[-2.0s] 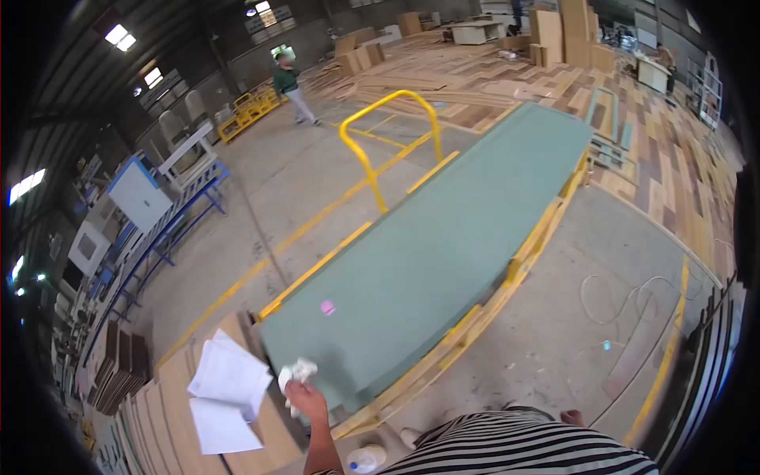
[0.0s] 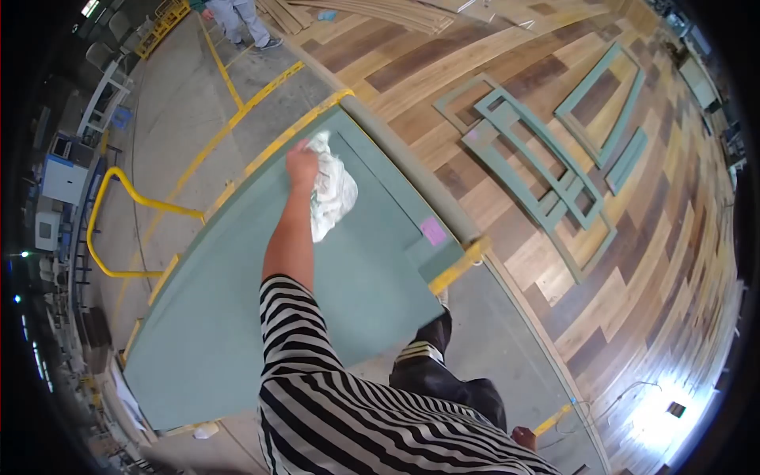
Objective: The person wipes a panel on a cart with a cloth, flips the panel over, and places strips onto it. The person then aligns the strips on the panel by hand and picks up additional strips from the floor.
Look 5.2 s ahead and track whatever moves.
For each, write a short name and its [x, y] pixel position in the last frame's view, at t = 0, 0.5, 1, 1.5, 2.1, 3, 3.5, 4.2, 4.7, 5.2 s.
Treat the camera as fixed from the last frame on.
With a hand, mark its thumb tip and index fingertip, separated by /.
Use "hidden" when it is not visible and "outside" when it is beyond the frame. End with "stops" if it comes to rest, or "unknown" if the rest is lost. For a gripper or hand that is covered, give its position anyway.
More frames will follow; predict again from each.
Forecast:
white cloth: [331, 190] [339, 173] [340, 168] [345, 182] [384, 242] [385, 261] [356, 159] [363, 163] [442, 335] [340, 400]
large green panel: [267, 291] [267, 291] [267, 291] [267, 291] [267, 291] [267, 291] [267, 291] [267, 291] [267, 291] [239, 322]
left hand: [306, 150]/[308, 144] [332, 136]/[326, 139] [338, 134]/[329, 140] [350, 162]/[345, 161] [425, 238]/[411, 239] [411, 231]/[410, 229] [327, 144]/[326, 144] [335, 143]/[334, 141] [410, 317]/[421, 310] [300, 388]/[314, 384]
right hand: [518, 430]/[519, 432] [565, 321]/[562, 324] [572, 288]/[569, 293] [568, 294]/[566, 297] [577, 297]/[575, 298] [567, 280]/[566, 284] [566, 283]/[565, 286] [545, 286]/[546, 288] [458, 296]/[455, 289] [402, 268]/[408, 276]

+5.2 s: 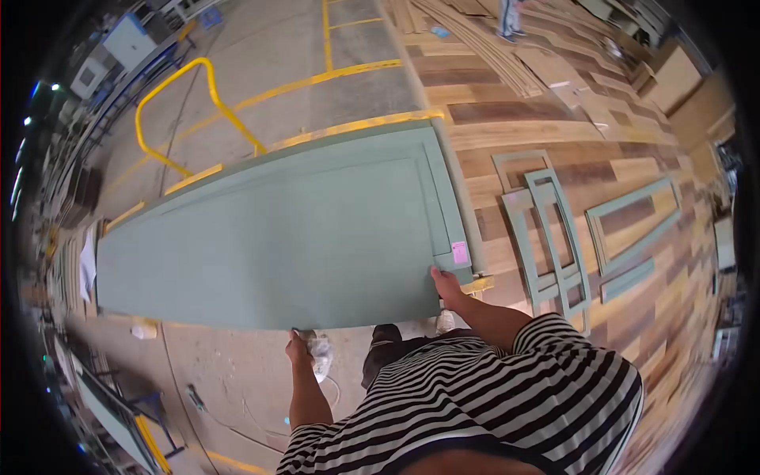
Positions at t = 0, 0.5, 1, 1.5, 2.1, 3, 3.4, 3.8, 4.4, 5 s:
white cloth: [318, 355] [322, 340] [346, 312] [302, 376] [251, 386] [146, 375] [126, 354] [117, 345] [93, 308] [93, 307]
large green panel: [271, 247] [276, 235] [309, 215] [235, 200] [235, 200] [235, 200] [235, 200] [235, 200] [235, 200] [98, 277]
left hand: [290, 329]/[302, 332] [289, 313]/[302, 311] [325, 283]/[337, 285] [273, 362]/[284, 371] [218, 402]/[224, 400] [127, 380]/[131, 377] [112, 360]/[111, 358] [102, 345]/[105, 346] [85, 311]/[84, 308] [104, 299]/[107, 300]
right hand: [430, 268]/[429, 277] [433, 249]/[436, 268] [461, 210]/[465, 226] [464, 217]/[471, 214] [270, 363]/[253, 340] [133, 381]/[132, 379] [110, 365]/[107, 357] [104, 333]/[105, 330] [108, 309]/[111, 305] [108, 322]/[113, 323]

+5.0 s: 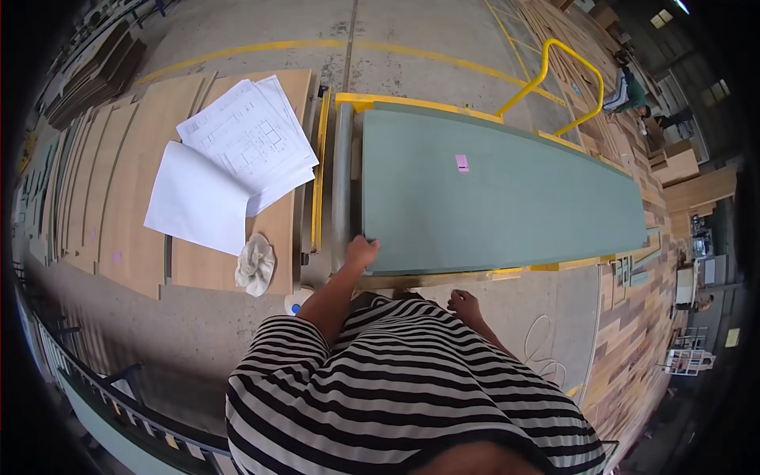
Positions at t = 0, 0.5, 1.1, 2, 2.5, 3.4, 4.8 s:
large green panel: [511, 196] [504, 185] [459, 189] [473, 186] [470, 171] [499, 178] [601, 187]
left hand: [376, 244]/[363, 246] [378, 243]/[368, 246] [387, 238]/[384, 249] [407, 191]/[405, 212] [412, 169]/[407, 190] [374, 219]/[367, 233] [387, 224]/[385, 230]
right hand: [453, 293]/[452, 293] [450, 263]/[438, 272] [498, 256]/[483, 255] [528, 236]/[517, 237] [534, 222]/[520, 223] [453, 243]/[440, 244] [510, 328]/[504, 330]

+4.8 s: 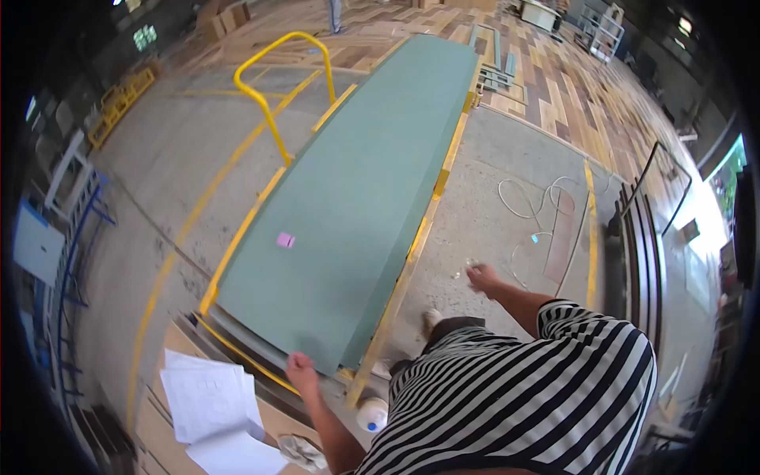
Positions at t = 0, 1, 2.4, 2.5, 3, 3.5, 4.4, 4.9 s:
left hand: [301, 355]/[305, 360] [460, 236]/[457, 237] [533, 85]/[529, 86] [537, 70]/[535, 72] [536, 60]/[535, 61] [530, 45]/[530, 46] [517, 33]/[517, 34] [500, 33]/[500, 35]
right hand: [467, 270]/[468, 273] [577, 253]/[574, 257] [588, 103]/[587, 105] [586, 102]/[585, 103] [584, 80]/[583, 80] [567, 56]/[568, 58] [538, 25]/[538, 26] [506, 27]/[506, 28]

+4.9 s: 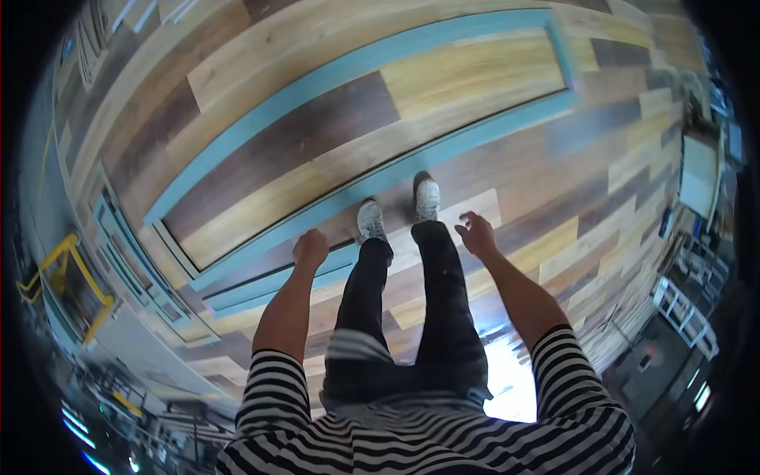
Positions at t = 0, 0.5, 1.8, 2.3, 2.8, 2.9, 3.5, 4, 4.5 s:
long thin green rectangular frame: [350, 133] [340, 145] outside outside outside outside outside outside outside
left hand: [322, 236]/[318, 238] [337, 207]/[333, 192] [204, 105]/[208, 90] [182, 76]/[188, 59] [186, 61]/[188, 54] [188, 61]/[190, 54] [175, 62]/[179, 56] [179, 70]/[182, 65] [179, 83]/[180, 83]
right hand: [455, 229]/[461, 219] [442, 156]/[427, 142] [478, 1]/outside outside outside outside outside outside outside

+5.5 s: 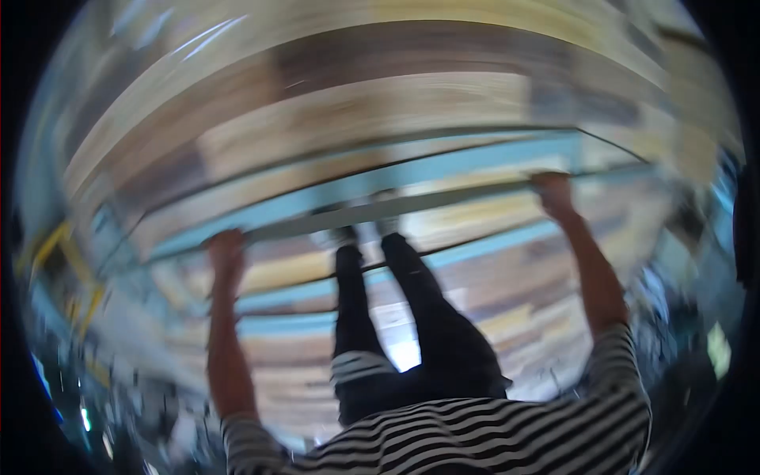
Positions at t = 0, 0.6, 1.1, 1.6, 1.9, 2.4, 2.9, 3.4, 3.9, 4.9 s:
long thin green rectangular frame: [380, 178] [299, 209] [291, 374] outside outside outside outside [203, 463] [153, 451] [77, 404]
left hand: [238, 244]/[239, 241] [240, 233]/[242, 230] [281, 399]/[281, 396] outside outside outside outside/[242, 474] [184, 462]/[185, 456] [142, 447]/[143, 444] unknown
right hand: [539, 186]/[531, 178] [449, 192]/[451, 181] [487, 371]/[490, 354] outside outside outside outside [223, 472]/[221, 470] [160, 457]/[157, 457] unknown

